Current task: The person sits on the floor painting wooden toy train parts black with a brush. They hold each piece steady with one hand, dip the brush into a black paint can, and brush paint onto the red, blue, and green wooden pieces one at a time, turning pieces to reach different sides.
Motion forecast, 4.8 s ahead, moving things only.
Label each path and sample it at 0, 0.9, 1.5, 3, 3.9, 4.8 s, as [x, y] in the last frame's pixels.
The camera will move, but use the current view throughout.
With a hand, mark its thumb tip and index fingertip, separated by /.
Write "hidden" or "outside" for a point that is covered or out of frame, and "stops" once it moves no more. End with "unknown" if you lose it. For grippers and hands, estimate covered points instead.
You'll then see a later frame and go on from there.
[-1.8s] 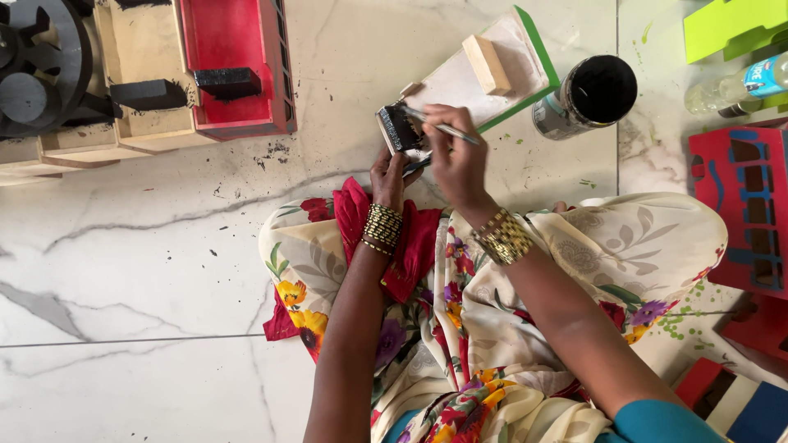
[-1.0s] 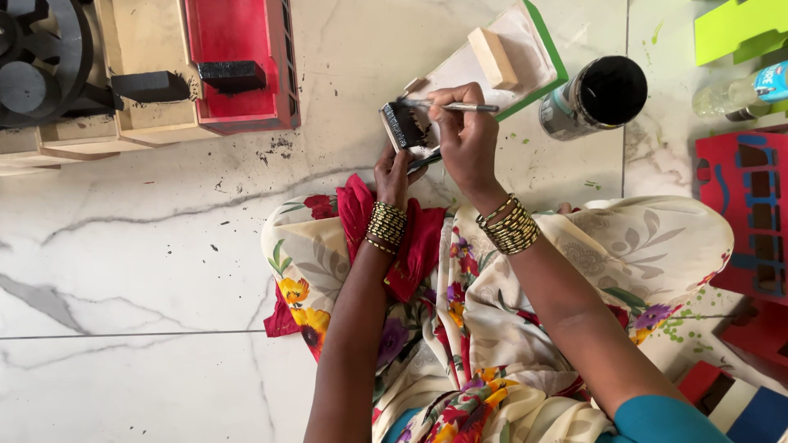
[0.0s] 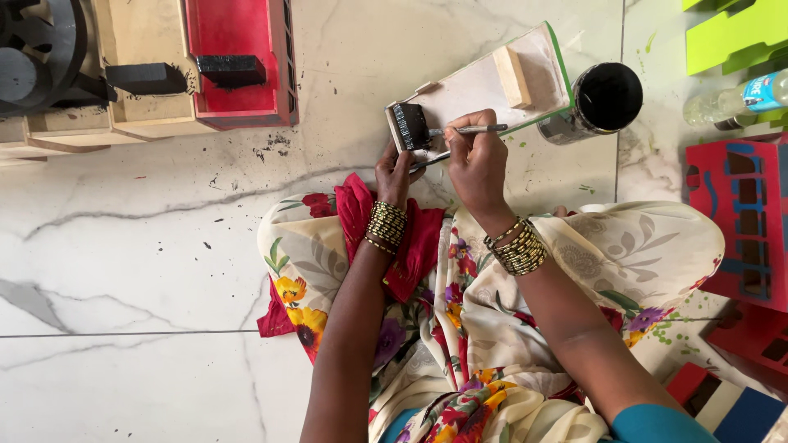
thin paintbrush: [465, 130] [462, 119] [465, 141] [462, 121] [459, 104] [452, 105]
right hand: [450, 126]/[459, 125] [447, 117]/[456, 117] [452, 139]/[461, 134] [449, 121]/[456, 118] [443, 104]/[450, 103] [441, 107]/[447, 104]

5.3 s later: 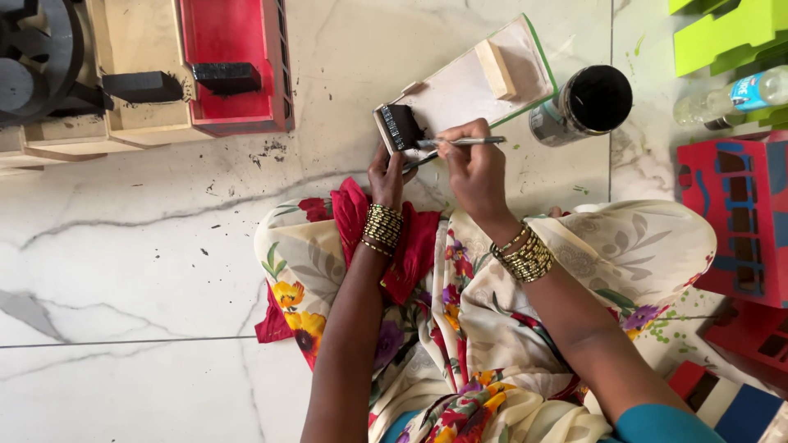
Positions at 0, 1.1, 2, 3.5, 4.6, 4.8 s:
green and blue wooden toy vehicle: [465, 89] [435, 70] [429, 72] [463, 92] [469, 104] [465, 101]
thin paintbrush: [458, 141] [481, 171] [488, 158] [597, 126] [505, 155] [511, 153]
left hand: [400, 147]/[395, 127] [417, 150]/[402, 136] [417, 152]/[401, 139] [414, 163]/[408, 142] [416, 167]/[393, 141] [415, 167]/[393, 140]
right hand: [444, 136]/[452, 135] [470, 169]/[481, 166] [473, 149]/[481, 151] [600, 117]/[616, 116] [487, 153]/[496, 148] [491, 152]/[501, 146]

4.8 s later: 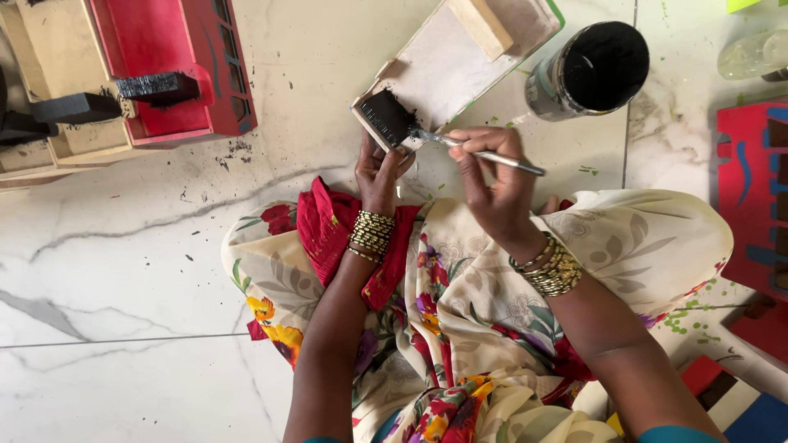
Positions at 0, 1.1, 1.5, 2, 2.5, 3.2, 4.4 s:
green and blue wooden toy vehicle: [451, 68] [446, 58] [448, 88] [447, 84] [448, 82] [449, 83] [441, 82]
thin paintbrush: [480, 153] [493, 142] [476, 170] [474, 146] [472, 136] [459, 150] [468, 119]
left hand: [396, 150]/[372, 120] [393, 146]/[368, 119] [404, 137]/[357, 109] [431, 143]/[387, 120] [427, 138]/[397, 124] [432, 142]/[385, 105] [416, 135]/[383, 107]
right hand: [457, 153]/[469, 145] [474, 139]/[485, 134] [459, 164]/[466, 162] [458, 142]/[461, 144] [463, 128]/[466, 131] [442, 144]/[449, 143] [451, 109]/[456, 111]

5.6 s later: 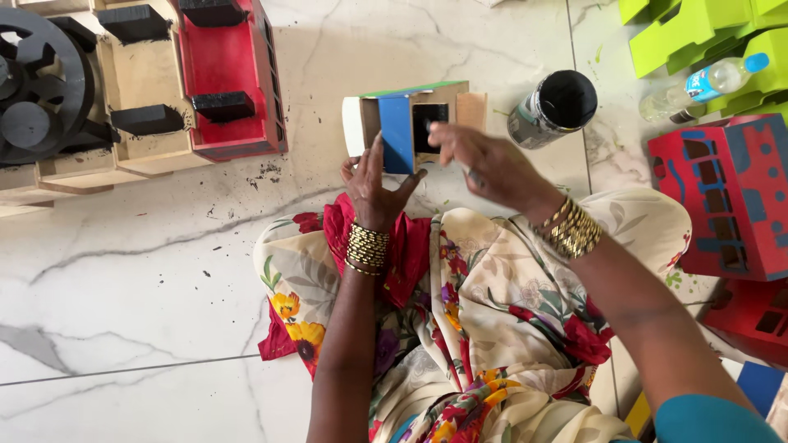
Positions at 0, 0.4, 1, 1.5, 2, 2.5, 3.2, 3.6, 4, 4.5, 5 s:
green and blue wooden toy vehicle: [414, 123] [419, 124] [416, 128] [404, 123] [398, 136] [400, 134] [399, 121] [411, 122] [412, 125] stops
thin paintbrush: [453, 153] [456, 176] [471, 181] [608, 78] [590, 97] [571, 105] [630, 118] [553, 130] [492, 146] [475, 166] [473, 164]
left hand: [423, 175]/[379, 133] [426, 179]/[386, 134] [423, 180]/[381, 137] [395, 177]/[357, 144] [349, 171]/[345, 169] [352, 167]/[346, 157] [375, 159]/[358, 142] [400, 164]/[375, 137] [392, 163]/[371, 143] [378, 157]/[371, 153] [382, 157]/[374, 154]
right hand: [469, 158]/[443, 140] [466, 166]/[444, 156] [460, 178]/[458, 179] [593, 86]/[610, 82] [577, 99]/[586, 94] [561, 107]/[569, 102] [628, 110]/[632, 110] [540, 131]/[561, 127] [479, 150]/[493, 143] [462, 167]/[470, 161] [459, 167]/[467, 162]

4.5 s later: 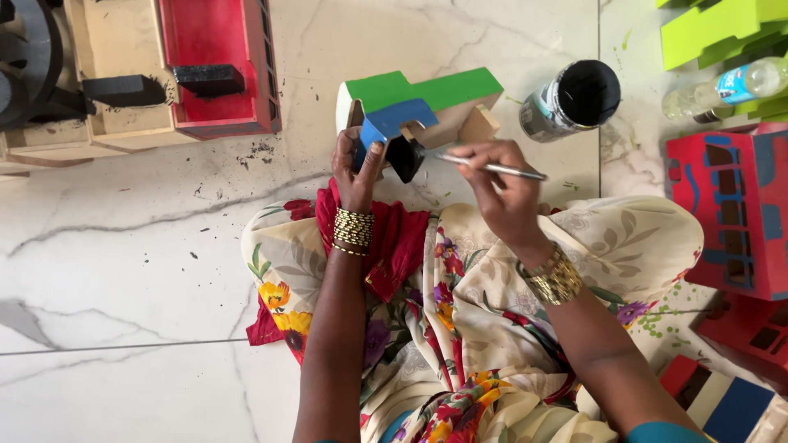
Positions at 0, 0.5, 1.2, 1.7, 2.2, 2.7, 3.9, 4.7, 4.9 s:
thin paintbrush: [480, 165] [478, 161] [494, 152] [487, 161] [471, 178] [463, 183] [467, 140] [480, 169] [516, 146]
left hand: [377, 143]/[369, 137] [381, 143]/[373, 139] [386, 141]/[375, 136] [383, 143]/[375, 138] [384, 141]/[374, 137] [388, 143]/[375, 136] [389, 145]/[376, 135] [372, 133]/[370, 132] [351, 126]/[358, 139]
right hand: [467, 165]/[476, 160] [463, 163]/[473, 159] [474, 154]/[484, 150] [469, 160]/[479, 158] [458, 171]/[466, 175] [450, 180]/[459, 182] [453, 144]/[464, 139] [472, 167]/[479, 166] [500, 148]/[517, 139]

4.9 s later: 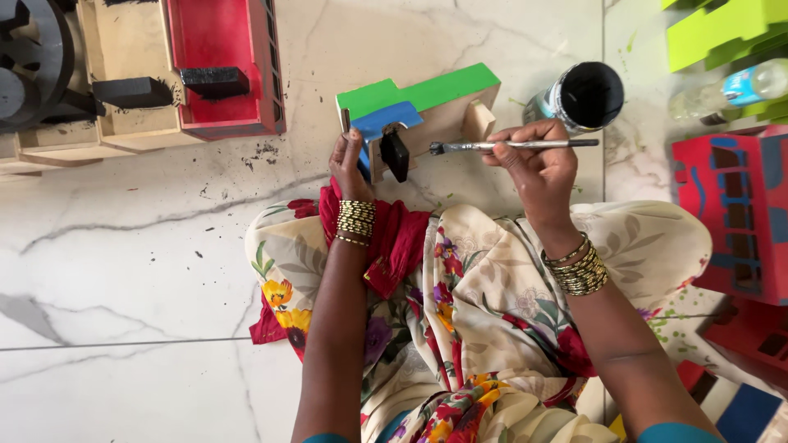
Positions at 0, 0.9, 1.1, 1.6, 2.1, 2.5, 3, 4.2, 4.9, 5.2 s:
green and blue wooden toy vehicle: [416, 117] [423, 105] [424, 101] stops
thin paintbrush: [515, 145] [503, 165] [472, 170] [478, 149] [468, 125] [473, 121] [435, 168] [490, 136] [457, 144] [465, 128]
left hand: [353, 128]/[361, 141] [376, 137]/[377, 143] [385, 130]/[385, 138] [394, 127]/[393, 135] [392, 131]/[388, 140] [393, 132]/[389, 142] [373, 118]/[380, 127] [378, 119]/[383, 128] [387, 127]/[385, 120] [390, 125]/[392, 131]
right hand: [500, 148]/[516, 139] [485, 159]/[492, 161] [463, 166]/[462, 169] [458, 149]/[460, 151] [447, 135]/[454, 130] [449, 129]/[455, 126] [438, 170]/[426, 159] [469, 134]/[478, 129] [446, 143]/[445, 143] [443, 131]/[447, 128]

